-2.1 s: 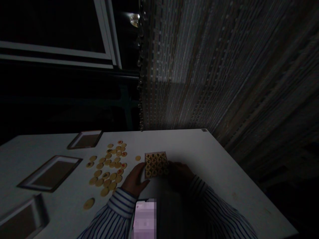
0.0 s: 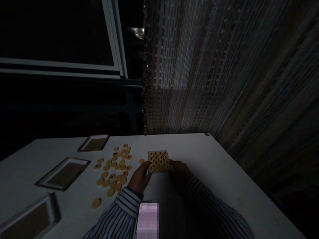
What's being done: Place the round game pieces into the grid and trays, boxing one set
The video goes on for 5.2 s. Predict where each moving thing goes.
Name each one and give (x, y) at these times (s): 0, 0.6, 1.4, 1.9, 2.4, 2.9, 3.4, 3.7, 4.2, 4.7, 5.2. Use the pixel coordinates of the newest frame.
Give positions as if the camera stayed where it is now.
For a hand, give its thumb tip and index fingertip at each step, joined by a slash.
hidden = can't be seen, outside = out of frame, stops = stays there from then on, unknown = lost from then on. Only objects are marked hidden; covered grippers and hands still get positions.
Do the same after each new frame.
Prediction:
printed Chinese chess box lid: (94, 143) (94, 143) (94, 143) (94, 143) (93, 143) (95, 143) (95, 142) (95, 138) (99, 131) (109, 131) (118, 132)
left hand: (149, 173)/(151, 162) (146, 179)/(147, 166) (100, 165)/(99, 157) (77, 153)/(75, 149) (73, 149)/(73, 146) (81, 148)/(85, 148) (82, 148)/(83, 144) (83, 146)/(82, 141) (87, 142)/(87, 137) (96, 142)/(97, 137) (105, 144)/(106, 139)
right hand: (170, 169)/(167, 162) (172, 169)/(172, 158) (138, 149)/(137, 146) (114, 146)/(115, 144) (102, 147)/(104, 148) (98, 147)/(98, 145) (100, 147)/(98, 145) (104, 143)/(101, 139) (111, 139)/(108, 134) (122, 138)/(118, 133) (131, 140)/(128, 133)

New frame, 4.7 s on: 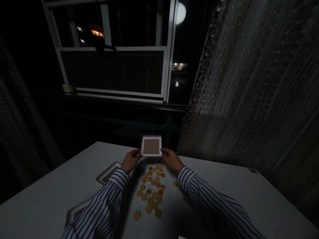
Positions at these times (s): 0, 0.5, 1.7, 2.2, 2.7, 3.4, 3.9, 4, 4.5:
printed Chinese chess box lid: (152, 146) (159, 148) (180, 159) (186, 156) (190, 158) (190, 167) (193, 172) (193, 174) (194, 182)
left hand: (143, 154)/(142, 150) (151, 158)/(150, 153) (173, 165)/(170, 160) (179, 161)/(176, 157) (186, 160)/(182, 156) (188, 170)/(187, 160) (188, 173)/(189, 162) (189, 173)/(189, 162) (190, 170)/(188, 161)
right hand: (163, 155)/(159, 150) (172, 159)/(169, 151) (196, 172)/(192, 163) (203, 173)/(197, 163) (208, 172)/(202, 167) (209, 174)/(203, 167) (211, 177)/(205, 166) (212, 177)/(206, 166) (214, 176)/(206, 167)

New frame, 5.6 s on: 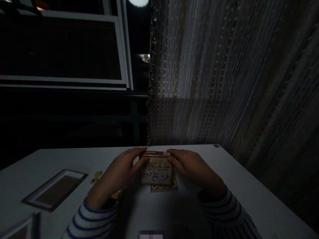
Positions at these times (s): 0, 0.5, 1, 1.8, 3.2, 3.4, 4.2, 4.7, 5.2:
printed Chinese chess box lid: (157, 169) (157, 169) (160, 165) (153, 166) (160, 168) (160, 169) (160, 161) (162, 167) (162, 169)
left hand: (147, 157)/(148, 148) (147, 157)/(148, 149) (153, 165)/(157, 157) (146, 156)/(150, 152) (150, 158)/(150, 149) (150, 158)/(151, 152) (145, 153)/(146, 152) (153, 163)/(152, 153) (154, 163)/(156, 145)
right hand: (171, 158)/(166, 153) (170, 158)/(165, 152) (167, 162)/(161, 155) (168, 156)/(166, 148) (168, 159)/(163, 154) (168, 158)/(163, 152) (170, 151)/(168, 140) (168, 156)/(161, 148) (166, 156)/(160, 149)

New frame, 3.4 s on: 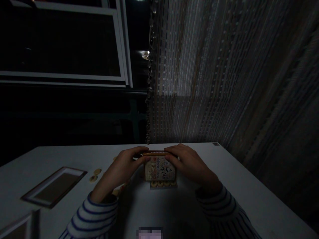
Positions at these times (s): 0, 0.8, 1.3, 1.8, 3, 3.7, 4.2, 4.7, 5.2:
printed Chinese chess box lid: (159, 167) (160, 159) (162, 165) (161, 167) (157, 156) (157, 146) (161, 139) stops
left hand: (150, 156)/(150, 150) (145, 151)/(146, 150) (152, 161)/(152, 151) (153, 161)/(156, 143) (149, 153)/(145, 138) (150, 150)/(141, 132) (152, 157)/(148, 136) (150, 156)/(154, 143) (148, 155)/(153, 142)
right hand: (168, 155)/(163, 150) (170, 149)/(168, 137) (168, 154)/(161, 145) (166, 154)/(160, 147) (167, 156)/(171, 133) (171, 148)/(175, 131) (174, 145)/(177, 132) (174, 142)/(176, 133) (174, 144)/(172, 136)

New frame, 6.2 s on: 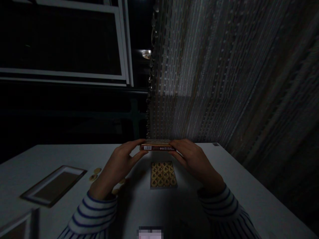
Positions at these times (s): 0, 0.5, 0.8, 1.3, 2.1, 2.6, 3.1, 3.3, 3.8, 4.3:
printed Chinese chess box lid: (158, 145) (160, 149) (161, 151) (164, 150) (162, 152) (162, 153) stops
left hand: (146, 153)/(145, 140) (148, 153)/(149, 144) (148, 152)/(149, 144) (153, 149)/(153, 144) (151, 151)/(152, 145) (150, 151)/(152, 146) (150, 153)/(153, 148) stops
right hand: (172, 154)/(167, 144) (175, 153)/(170, 144) (175, 151)/(170, 144) (177, 150)/(173, 144) (174, 150)/(170, 145) (174, 151)/(170, 146) (174, 152)/(170, 149) (174, 153)/(171, 150) stops

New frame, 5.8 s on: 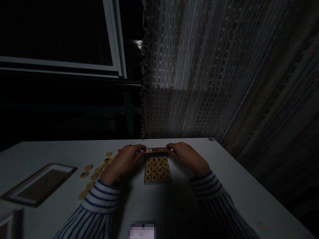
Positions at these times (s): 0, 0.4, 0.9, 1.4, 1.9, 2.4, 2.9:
printed Chinese chess box lid: (158, 151) (158, 152) (158, 153) (158, 154) (158, 154) (158, 157) (158, 158)
left hand: (145, 152)/(147, 149) (145, 153)/(147, 149) (145, 154)/(147, 151) (144, 154)/(147, 152) (145, 156)/(148, 153) (145, 160)/(149, 155) (145, 162)/(149, 158)
right hand: (169, 151)/(167, 148) (169, 152)/(168, 151) (170, 153)/(167, 150) (170, 155)/(168, 152) (170, 155)/(169, 153) (171, 157)/(170, 155) (171, 159)/(171, 159)

